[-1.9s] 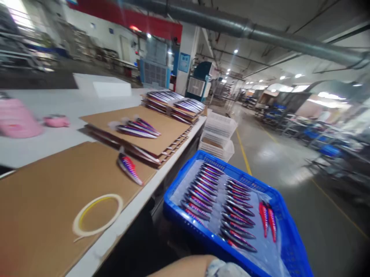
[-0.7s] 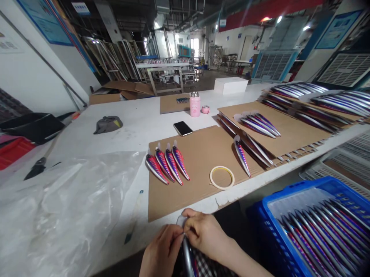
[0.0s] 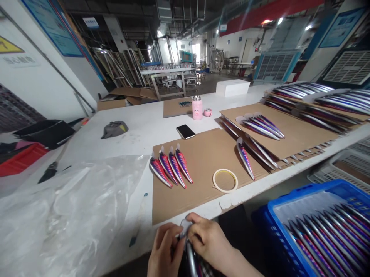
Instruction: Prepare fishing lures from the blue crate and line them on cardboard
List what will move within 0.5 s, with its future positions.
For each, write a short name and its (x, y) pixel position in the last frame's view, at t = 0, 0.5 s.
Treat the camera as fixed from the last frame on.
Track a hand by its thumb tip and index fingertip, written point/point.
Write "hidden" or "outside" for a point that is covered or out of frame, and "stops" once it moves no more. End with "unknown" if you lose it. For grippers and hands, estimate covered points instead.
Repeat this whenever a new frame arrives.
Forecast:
left hand: (180, 238)/(181, 234) (183, 240)/(188, 242)
right hand: (196, 237)/(192, 245) (196, 237)/(188, 238)

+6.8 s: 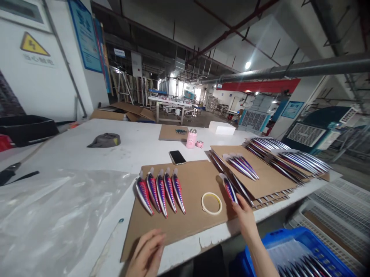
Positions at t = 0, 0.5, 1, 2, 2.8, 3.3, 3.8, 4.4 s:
purple and red striped fishing lure: (230, 190) (210, 225) outside outside outside outside outside outside

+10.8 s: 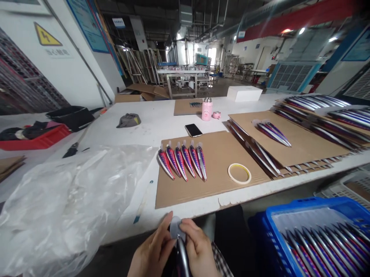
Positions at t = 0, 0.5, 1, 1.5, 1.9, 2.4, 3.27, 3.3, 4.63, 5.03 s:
purple and red striped fishing lure: (182, 256) (183, 257) (184, 256) (182, 256) (181, 256) (181, 256) (181, 255) (181, 255) hidden (213, 161)
left hand: (169, 238)/(170, 214) (171, 236)/(180, 220) (174, 235)/(176, 216) (173, 237)/(179, 224) (172, 234)/(173, 240) (170, 233)/(177, 233) (172, 234)/(175, 241) (172, 235)/(175, 241) (169, 228)/(174, 222) (174, 208)/(175, 204)
right hand: (190, 237)/(178, 228) (190, 241)/(179, 229) (188, 233)/(180, 239) (185, 231)/(180, 239) (184, 232)/(179, 239) stops

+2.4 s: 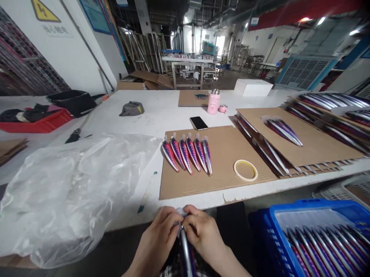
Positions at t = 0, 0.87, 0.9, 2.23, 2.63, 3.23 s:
purple and red striped fishing lure: (185, 247) (185, 246) (185, 246) hidden (219, 156) (214, 155)
left hand: (174, 224)/(181, 225) (176, 226)/(180, 232) (176, 226)/(179, 232) (174, 220)/(179, 214) (178, 201)/(180, 196) (178, 200)/(180, 196)

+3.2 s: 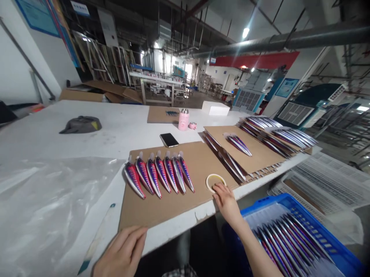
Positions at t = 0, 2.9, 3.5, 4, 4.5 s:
purple and red striped fishing lure: (238, 145) (235, 142) (225, 158) (198, 204) outside
right hand: (216, 193)/(212, 190) (238, 150)/(239, 147) (235, 160)/(230, 167) unknown

